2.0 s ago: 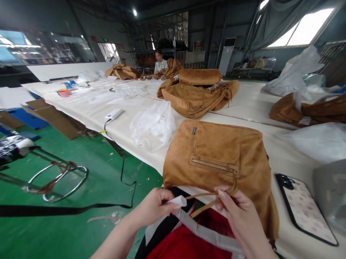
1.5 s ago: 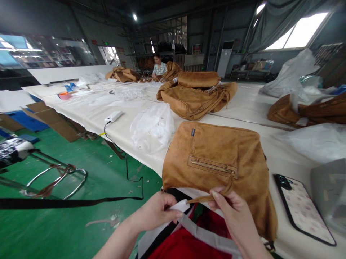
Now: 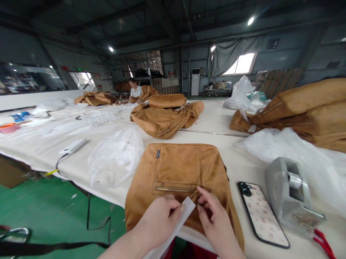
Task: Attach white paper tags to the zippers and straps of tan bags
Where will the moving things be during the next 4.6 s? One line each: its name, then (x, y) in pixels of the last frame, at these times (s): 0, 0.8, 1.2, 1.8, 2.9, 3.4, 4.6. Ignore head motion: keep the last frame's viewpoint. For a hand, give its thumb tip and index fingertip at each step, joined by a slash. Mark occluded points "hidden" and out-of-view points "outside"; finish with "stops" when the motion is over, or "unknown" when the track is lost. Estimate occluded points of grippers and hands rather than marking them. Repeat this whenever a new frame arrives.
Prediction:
long white paper sleeve: (177, 224) (193, 201) (194, 197) (188, 199) (189, 204) stops
left hand: (183, 206)/(176, 224) (194, 195)/(193, 210) (197, 192)/(198, 202) (183, 200)/(186, 205) (186, 206)/(187, 216) (186, 205)/(186, 214) (185, 208)/(188, 218)
right hand: (201, 206)/(197, 189) (203, 206)/(198, 194) (201, 203)/(197, 194) (188, 198)/(189, 215) (193, 202)/(190, 216) (311, 200)/(305, 205) (214, 224)/(212, 228)

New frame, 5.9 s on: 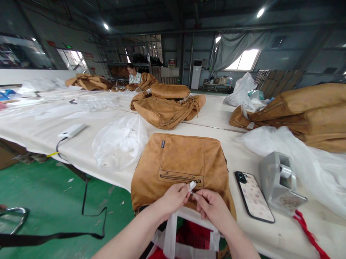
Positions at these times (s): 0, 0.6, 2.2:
left hand: (192, 185)/(188, 196) (192, 190)/(189, 205) (189, 199)/(186, 203)

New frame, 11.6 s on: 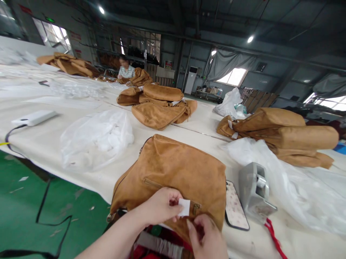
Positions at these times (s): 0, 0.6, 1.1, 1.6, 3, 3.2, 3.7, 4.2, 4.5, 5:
small white paper tag: (184, 207) (176, 213) (181, 212) (187, 207) (186, 202) (186, 202) (187, 201) (187, 205) (185, 203) (185, 203)
left hand: (184, 211)/(183, 212) (175, 221)/(176, 219) (175, 219)/(179, 224) (189, 213)/(192, 221) (184, 204)/(188, 212) (184, 203)/(188, 212) (179, 222)/(186, 204) (186, 207)/(190, 214) (184, 207)/(185, 214) (186, 207)/(186, 212)
right hand: (190, 225)/(193, 228) (196, 211)/(196, 212) (193, 213)/(191, 216) (193, 218)/(188, 213) (187, 206)/(180, 215) (188, 204)/(181, 215) (188, 202)/(182, 215) (188, 206)/(183, 219) (268, 207)/(265, 205) (272, 204)/(271, 207)

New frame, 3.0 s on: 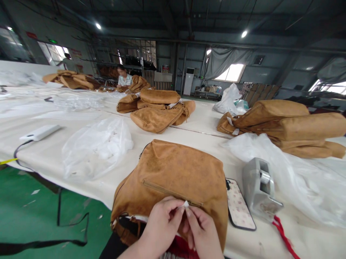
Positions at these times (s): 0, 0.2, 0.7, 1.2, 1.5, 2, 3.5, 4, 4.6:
small white paper tag: (186, 204) (186, 203) (187, 203) (187, 207) (186, 205) (186, 205) (184, 207) (187, 206) (188, 211)
piece of clear tape: hidden hidden hidden hidden hidden hidden (214, 215) (188, 207) (188, 213)
left hand: (184, 206)/(189, 215) (183, 205)/(188, 214) (178, 225)/(186, 206) (186, 209)/(191, 216) (185, 210)/(186, 216) (187, 209)/(187, 214) (179, 210)/(184, 207) (181, 211)/(188, 205) (187, 214)/(191, 217)
right hand: (187, 208)/(181, 217) (187, 206)/(182, 217) (188, 204)/(183, 218) (188, 208)/(184, 222) (271, 204)/(269, 201) (277, 200)/(277, 203) (217, 222)/(216, 236) (187, 208)/(190, 220) (188, 213)/(186, 220)

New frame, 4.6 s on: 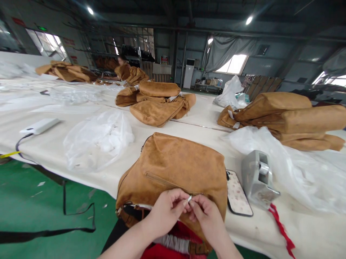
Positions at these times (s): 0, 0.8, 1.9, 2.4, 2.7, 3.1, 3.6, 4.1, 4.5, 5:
tan leather bag: (176, 178) (176, 178) (176, 178) (177, 177) (177, 177) (177, 176) (177, 174) (178, 173) (179, 172) (175, 175)
small white paper tag: (189, 199) (186, 198) (190, 198) (195, 197) (199, 195) hidden hidden hidden hidden hidden
left hand: (188, 202)/(192, 205) (184, 205)/(188, 196) (182, 209)/(190, 202) (193, 191)/(192, 188) (193, 192)/(192, 190) (195, 191)/(194, 190) (194, 189)/(195, 188) (195, 185)/(195, 182) (196, 191)/(203, 180) (177, 166)/(181, 153)
right hand: (189, 200)/(187, 207) (191, 200)/(185, 201) (188, 199)/(186, 209) (199, 201)/(197, 203) (201, 198)/(200, 200) (202, 190)/(202, 196) (204, 197)/(204, 200) (205, 198)/(203, 200) (203, 199)/(201, 201) (197, 194)/(189, 187)

